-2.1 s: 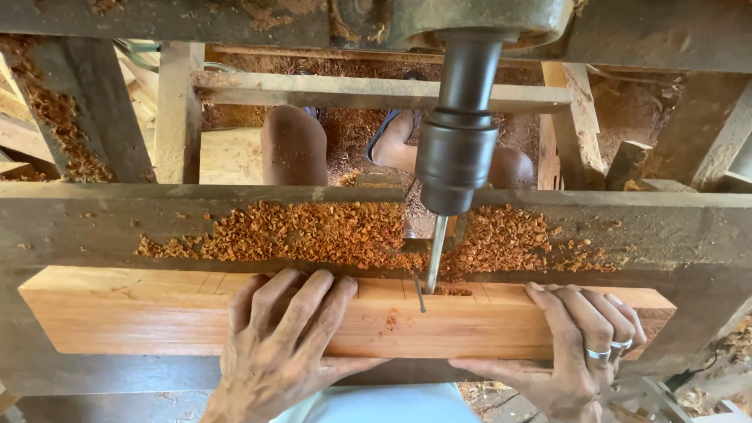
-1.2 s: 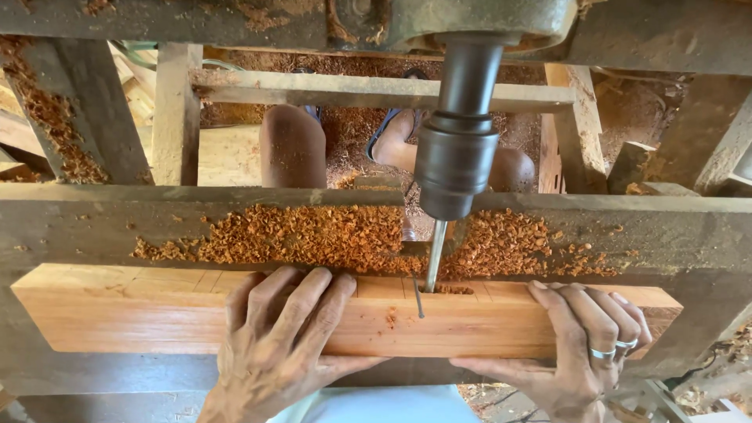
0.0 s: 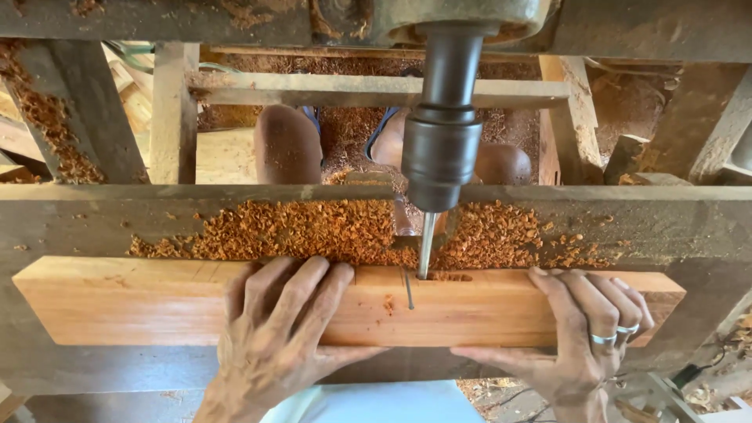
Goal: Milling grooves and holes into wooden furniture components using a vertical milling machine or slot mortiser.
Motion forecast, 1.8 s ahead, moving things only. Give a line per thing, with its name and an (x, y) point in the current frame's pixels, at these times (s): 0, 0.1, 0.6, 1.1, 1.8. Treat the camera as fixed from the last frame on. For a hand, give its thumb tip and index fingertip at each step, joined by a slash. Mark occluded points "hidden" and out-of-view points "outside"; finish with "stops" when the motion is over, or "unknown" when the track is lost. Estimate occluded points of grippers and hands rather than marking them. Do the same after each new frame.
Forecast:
wooden beam with milled slots: (349, 305) (346, 312) (340, 303) (308, 305) (351, 312)
left hand: (374, 343)/(339, 274) (371, 343)/(337, 274) (368, 344)/(340, 269) (349, 335)/(318, 265) (351, 350)/(325, 274)
right hand: (452, 344)/(539, 277) (450, 349)/(534, 280) (448, 338)/(536, 271) (429, 340)/(514, 272) (461, 351)/(543, 280)

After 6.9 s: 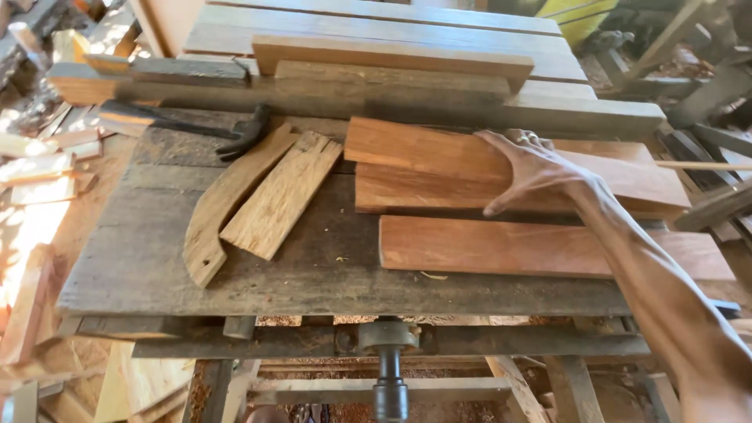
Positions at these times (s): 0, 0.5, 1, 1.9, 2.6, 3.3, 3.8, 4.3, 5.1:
orange-brown wooden plank: (511, 162) (458, 156) (452, 166) hidden hidden hidden hidden hidden hidden
orange-brown wooden plank: (505, 194) (450, 187) (446, 193) hidden hidden hidden hidden hidden hidden
reddish wooden plank: (552, 249) (552, 249) (521, 238) hidden hidden hidden hidden hidden hidden
short pale wood offcut: (282, 194) (256, 197) (259, 204) hidden hidden hidden hidden hidden hidden
right hand: (494, 221)/(482, 134) (430, 209)/(429, 121) (458, 254)/(464, 221) outside outside outside outside outside outside

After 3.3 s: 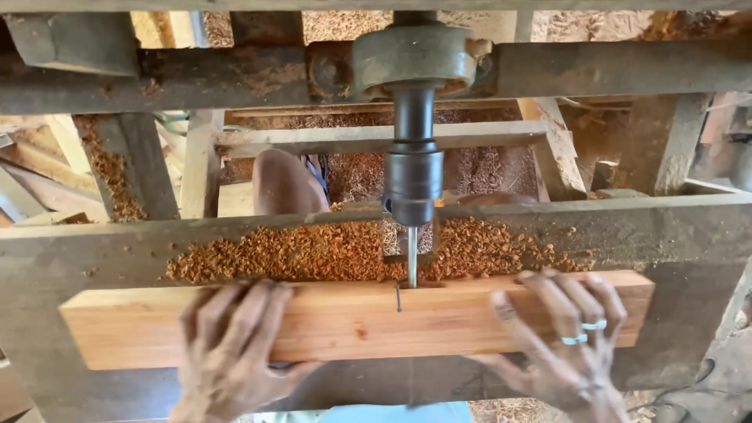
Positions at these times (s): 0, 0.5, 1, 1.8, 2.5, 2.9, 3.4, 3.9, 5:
wooden beam with milled slots: (358, 321) (356, 317) (356, 321) (329, 324) outside outside outside outside (460, 347)
left hand: (317, 353)/(274, 286) (316, 350)/(281, 281) (323, 362)/(280, 289) (297, 359)/(251, 293) outside outside outside outside (345, 380)/(308, 314)
right hand: (466, 356)/(495, 299) (464, 356)/(496, 297) (465, 356)/(495, 300) (445, 362)/(466, 306) outside outside outside outside (463, 383)/(524, 311)

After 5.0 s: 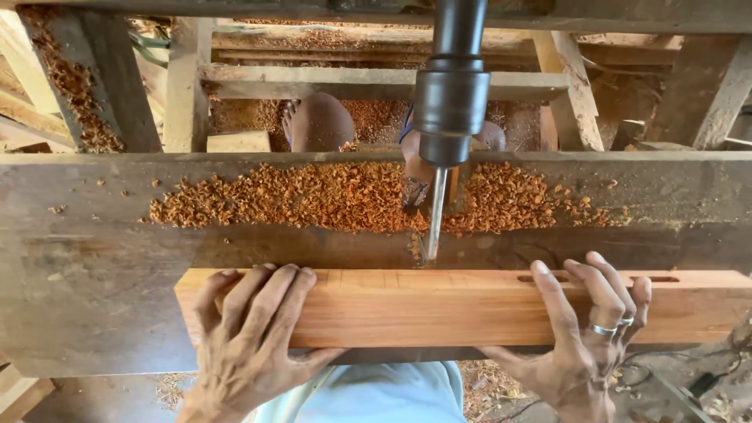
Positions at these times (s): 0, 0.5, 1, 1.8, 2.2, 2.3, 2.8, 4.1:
wooden beam with milled slots: (470, 308) (491, 297) (489, 292) (489, 288) (493, 286) (492, 285) (496, 283) (479, 304)
left hand: (344, 343)/(303, 273) (363, 336)/(328, 263) (362, 332)/(328, 260) (361, 326)/(330, 257) (361, 324)/(331, 259) (360, 327)/(330, 260) (363, 324)/(330, 257) (353, 339)/(324, 272)
right hand: (471, 346)/(542, 271) (482, 333)/(542, 264) (484, 329)/(545, 260) (481, 327)/(545, 257) (476, 321)/(543, 257) (477, 318)/(545, 253) (483, 320)/(546, 257) (469, 341)/(528, 273)

